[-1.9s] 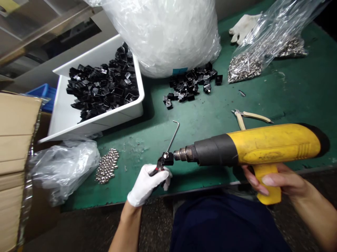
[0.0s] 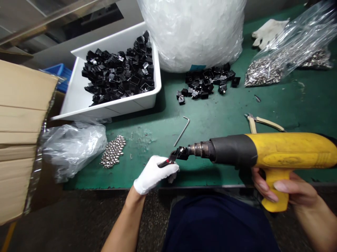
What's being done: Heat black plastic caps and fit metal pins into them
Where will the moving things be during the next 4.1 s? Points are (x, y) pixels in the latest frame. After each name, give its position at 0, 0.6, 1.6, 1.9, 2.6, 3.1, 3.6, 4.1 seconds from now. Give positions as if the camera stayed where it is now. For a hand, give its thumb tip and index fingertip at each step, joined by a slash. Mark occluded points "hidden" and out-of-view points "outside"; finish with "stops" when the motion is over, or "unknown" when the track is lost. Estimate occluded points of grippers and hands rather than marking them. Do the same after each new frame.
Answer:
yellow heat gun: (271, 153) (271, 153) (272, 152) (272, 151) (275, 149) (283, 153) (277, 157) (269, 155)
black plastic cap: (183, 153) (183, 153) (184, 154) (183, 154) (182, 154) (175, 147) (177, 143) (176, 143)
small metal pin: (181, 150) (181, 150) (182, 150) (182, 151) (181, 152) (177, 146) (180, 143) (178, 140)
left hand: (179, 167)/(177, 175) (179, 167)/(177, 176) (179, 167)/(176, 177) (179, 168)/(176, 178) (179, 165)/(175, 174) (175, 160)/(171, 163) (177, 157)/(170, 155) (177, 156)/(169, 155)
right hand: (279, 185)/(256, 173) (280, 185)/(256, 171) (280, 185)/(256, 172) (279, 184)/(254, 170) (279, 183)/(255, 169) (281, 185)/(261, 179) (276, 192)/(255, 189) (272, 190)/(251, 179)

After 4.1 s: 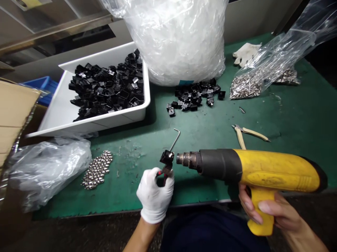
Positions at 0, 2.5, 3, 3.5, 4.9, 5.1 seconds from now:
yellow heat gun: (256, 171) (324, 129) (331, 133) stops
red and black pliers: (163, 174) (165, 175) (180, 180) (209, 176) (232, 181) (229, 180)
metal hex key: (175, 141) (175, 141) (175, 141) (175, 141) (190, 175) (186, 177)
black plastic cap: (167, 157) (165, 150) (183, 154) (215, 150) (211, 173) (207, 174)
small metal pin: (170, 155) (163, 145) (181, 147) (213, 144) (206, 170) (201, 171)
left hand: (168, 171)/(160, 171) (162, 170)/(176, 174) (174, 176)/(195, 201) unknown
right hand: (264, 206)/(243, 194) (322, 148)/(332, 140) (192, 205)/(185, 178) (206, 183)/(193, 172) (229, 186)/(223, 173) (227, 186)/(221, 173)

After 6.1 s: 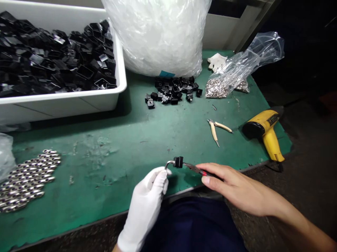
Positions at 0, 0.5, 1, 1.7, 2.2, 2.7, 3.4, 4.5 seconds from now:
red and black pliers: (203, 172) (204, 176) (204, 192) (203, 197) (198, 196) (204, 192) (211, 189) (211, 181)
metal hex key: (166, 167) (170, 173) (167, 183) (175, 181) (174, 179) (178, 181) (186, 184) (174, 177)
black plastic cap: (179, 162) (186, 166) (191, 176) (192, 178) (189, 176) (189, 176) (193, 182) (194, 168)
small metal pin: (173, 162) (180, 166) (185, 176) (186, 177) (184, 174) (184, 176) (188, 181) (188, 173)
left hand: (166, 171)/(168, 177) (172, 177)/(175, 180) (175, 186)/(179, 196) (178, 189)/(182, 197) (180, 187)/(182, 199) (177, 188)/(179, 199) (181, 185)/(179, 199) (175, 178)/(175, 192)
right hand: (205, 179)/(195, 169) (203, 184)/(197, 186) (200, 205)/(201, 209) (199, 215)/(199, 214) (193, 215)/(191, 213) (203, 204)/(200, 206) (217, 193)/(221, 198) (213, 187)/(208, 191)

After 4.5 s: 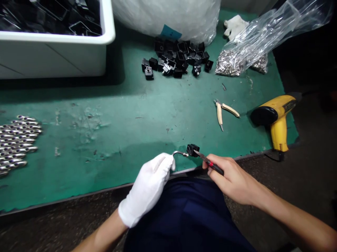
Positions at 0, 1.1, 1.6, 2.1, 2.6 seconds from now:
red and black pliers: (210, 164) (179, 126) outside (159, 105) (168, 122)
metal hex key: (173, 155) (116, 164) outside hidden outside
black plastic cap: (193, 150) (156, 110) hidden hidden hidden
small metal pin: (186, 155) (152, 153) hidden hidden hidden
left hand: (172, 158)/(171, 172) (138, 157)/(147, 176) unknown
right hand: (211, 170)/(206, 174) (182, 133)/(176, 138) outside (162, 112)/(158, 98) (170, 127)/(167, 114)

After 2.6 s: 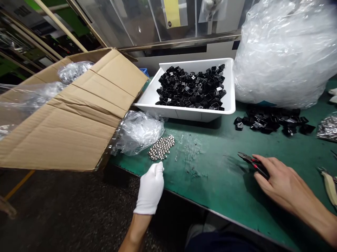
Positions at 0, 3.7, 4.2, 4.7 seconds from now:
red and black pliers: (255, 165) (292, 205) (266, 188) (255, 175)
metal hex key: (160, 162) (210, 158) stops
black plastic cap: hidden (278, 171) (270, 169) (257, 157)
left hand: (161, 163)/(163, 171) (304, 198)/(301, 211) (270, 183)/(277, 198) (257, 170)/(262, 182)
right hand: (258, 171)/(254, 157) (323, 225)/(308, 242) outside unknown

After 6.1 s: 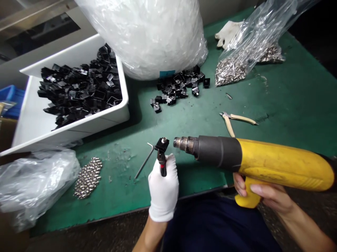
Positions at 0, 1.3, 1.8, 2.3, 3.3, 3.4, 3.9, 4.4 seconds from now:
yellow heat gun: (256, 162) (255, 162) (255, 163) (257, 161) (246, 166) (243, 167) (242, 166) (246, 165)
left hand: (172, 157)/(172, 159) (172, 158)/(171, 158) (171, 158)/(171, 159) (172, 158)/(173, 164) (171, 160)/(176, 172) (171, 161)/(176, 172) (172, 163)/(175, 174) (171, 163)/(173, 176)
right hand: (253, 187)/(240, 185) (254, 187)/(241, 184) (255, 187)/(240, 183) (256, 186)/(243, 184) (245, 188)/(234, 184) (243, 189)/(233, 187) (244, 188)/(233, 183) (250, 186)/(238, 186)

